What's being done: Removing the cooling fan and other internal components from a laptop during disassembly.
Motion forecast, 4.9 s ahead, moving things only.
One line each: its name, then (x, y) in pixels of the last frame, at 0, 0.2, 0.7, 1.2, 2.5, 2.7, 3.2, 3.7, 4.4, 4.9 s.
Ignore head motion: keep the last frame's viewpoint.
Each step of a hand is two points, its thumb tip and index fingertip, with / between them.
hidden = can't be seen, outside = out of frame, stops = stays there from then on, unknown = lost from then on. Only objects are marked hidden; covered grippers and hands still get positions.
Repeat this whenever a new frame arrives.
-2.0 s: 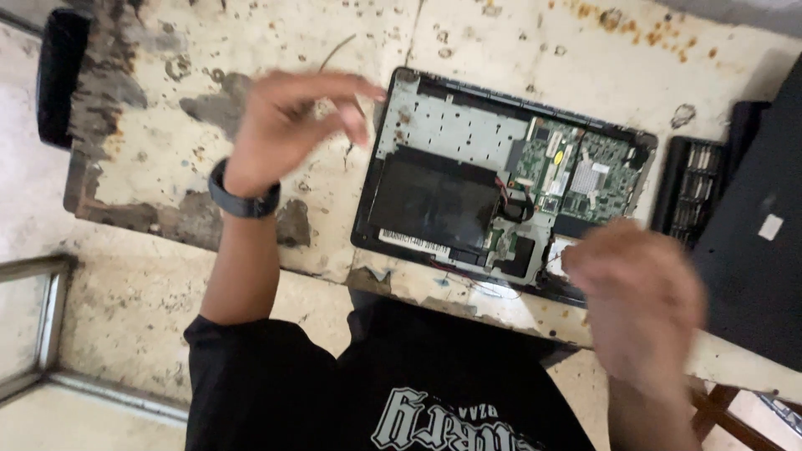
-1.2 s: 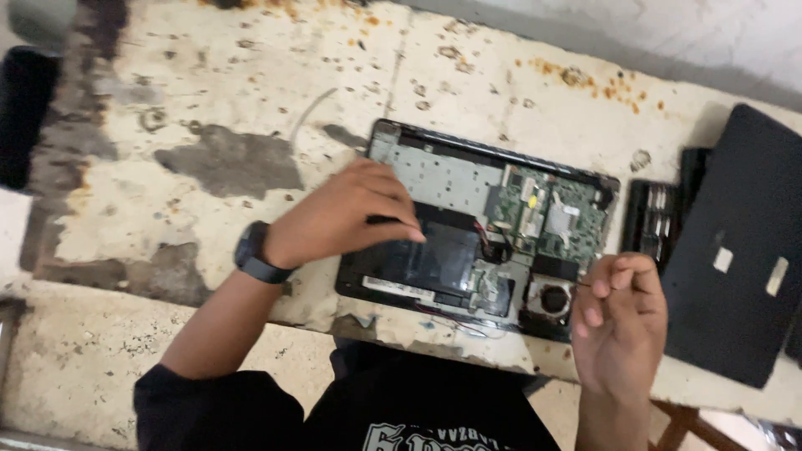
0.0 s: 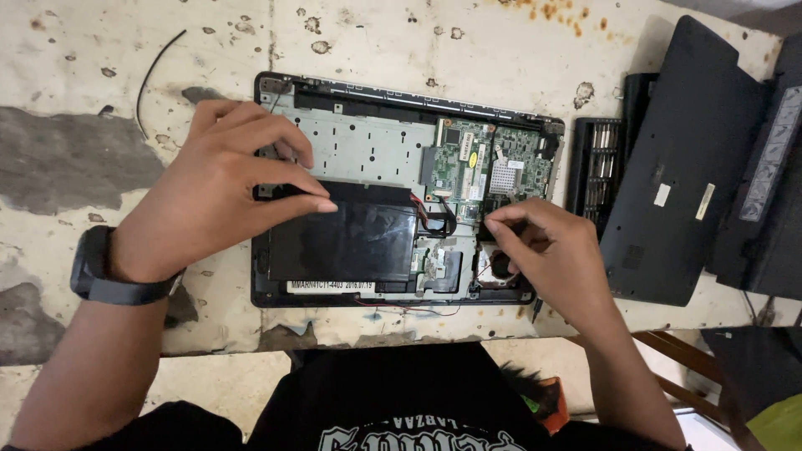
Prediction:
left hand: (325, 209)/(324, 204) (323, 220)/(325, 210) (321, 220)/(325, 208) (320, 218)/(326, 205) (316, 222)/(323, 208) (316, 224)/(323, 207) (316, 225)/(322, 207) (315, 226)/(322, 205) (315, 226)/(322, 205) (315, 208)/(325, 200)

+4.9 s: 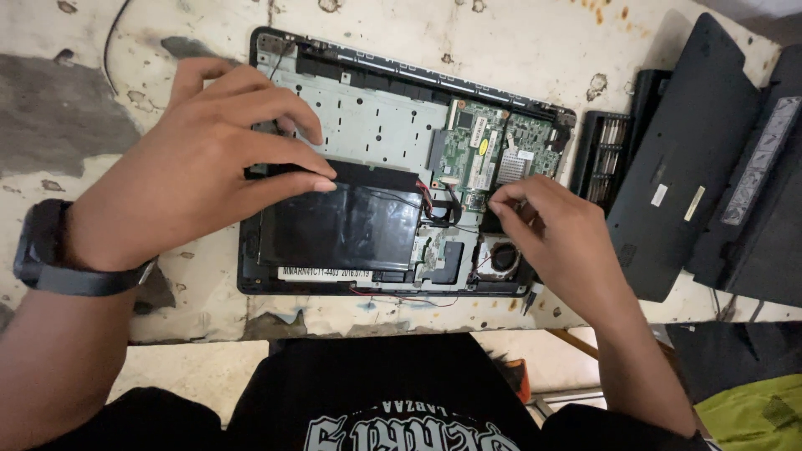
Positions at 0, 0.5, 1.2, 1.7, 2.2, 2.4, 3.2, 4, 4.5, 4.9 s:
thin black antenna wire: (370, 187) (367, 177) (402, 173) (401, 137) (405, 152) (404, 154) (414, 141) (405, 159) (397, 165) (388, 163)
left hand: (320, 189)/(331, 181) (327, 174)/(331, 160) (372, 169)/(382, 164) (361, 135)/(371, 114) (382, 166)/(400, 143) (381, 165)/(399, 145) (384, 172)/(400, 147) (376, 170)/(384, 158) (371, 171)/(366, 167) (370, 180)/(372, 158)
right hand: (499, 213)/(494, 202) (501, 246)/(485, 229) (557, 180)/(546, 165) (528, 226)/(523, 216) (561, 164)/(563, 139) (564, 161)/(564, 147) (554, 182)/(542, 167) (564, 188)/(564, 156) (552, 180)/(558, 156) (533, 188)/(531, 163)

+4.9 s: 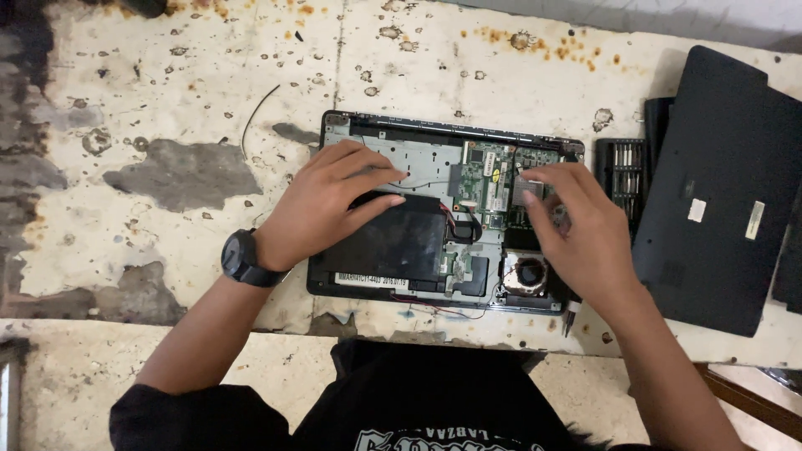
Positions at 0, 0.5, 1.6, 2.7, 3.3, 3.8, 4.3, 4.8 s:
thin black antenna wire: (412, 187) (417, 192) (412, 188) (427, 192) (425, 191) (425, 191) (443, 180) (422, 160)
left hand: (397, 197)/(399, 182) (396, 199)/(394, 190) (391, 214)/(388, 200) (337, 289)/(316, 240) (347, 297)/(326, 238) unknown
right hand: (530, 196)/(524, 175) (492, 210)/(477, 192) (442, 214)/(441, 209) (376, 244)/(366, 189) (448, 352)/(426, 294) (573, 270)/(575, 247) (537, 230)/(542, 216) (551, 175)/(540, 168)

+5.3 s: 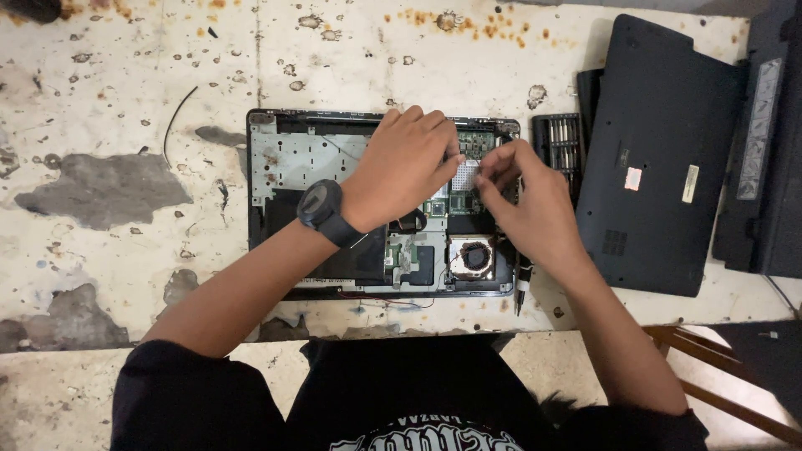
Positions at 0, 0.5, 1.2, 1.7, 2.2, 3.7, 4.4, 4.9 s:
thin black antenna wire: (352, 157) (357, 147) (380, 166) stops
left hand: (456, 155)/(445, 157) (455, 154)/(465, 148) (460, 164)/(467, 150) (203, 277)/(205, 273) (220, 282)/(216, 279) (304, 330)/(307, 327) (406, 310)/(414, 289) (434, 309)/(441, 274)
right hand: (483, 180)/(486, 164) (493, 171)/(491, 160) (503, 176)/(500, 165) (572, 293)/(572, 289) (568, 294)/(566, 289) (515, 301)/(503, 296) (463, 232)/(454, 228) (471, 229)/(460, 229)

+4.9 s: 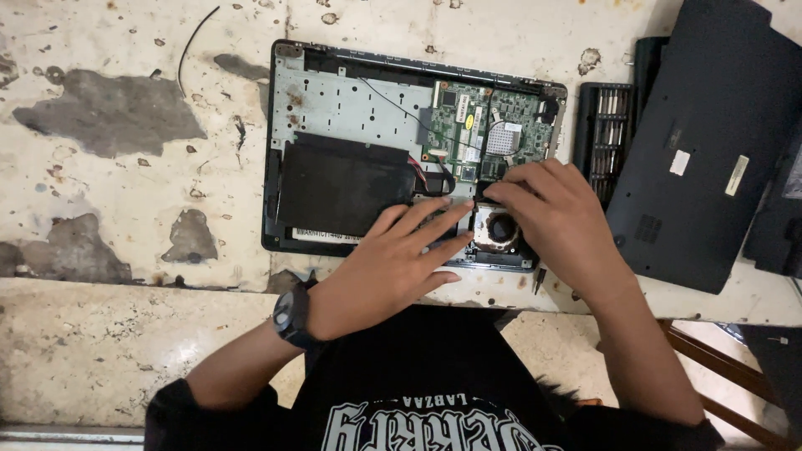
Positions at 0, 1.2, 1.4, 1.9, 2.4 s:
black and silver screwdriver: (540, 278) (540, 278) (540, 278) (559, 234) (674, 234)
left hand: (455, 276)/(466, 239) (476, 239)/(487, 199) (474, 241)/(487, 199) (474, 246)/(492, 215) (314, 12)/(327, 4)
right hand: (501, 196)/(491, 195) (571, 246)/(568, 230) (576, 251)/(573, 236) (546, 233)/(580, 235) (675, 240)/(703, 248)

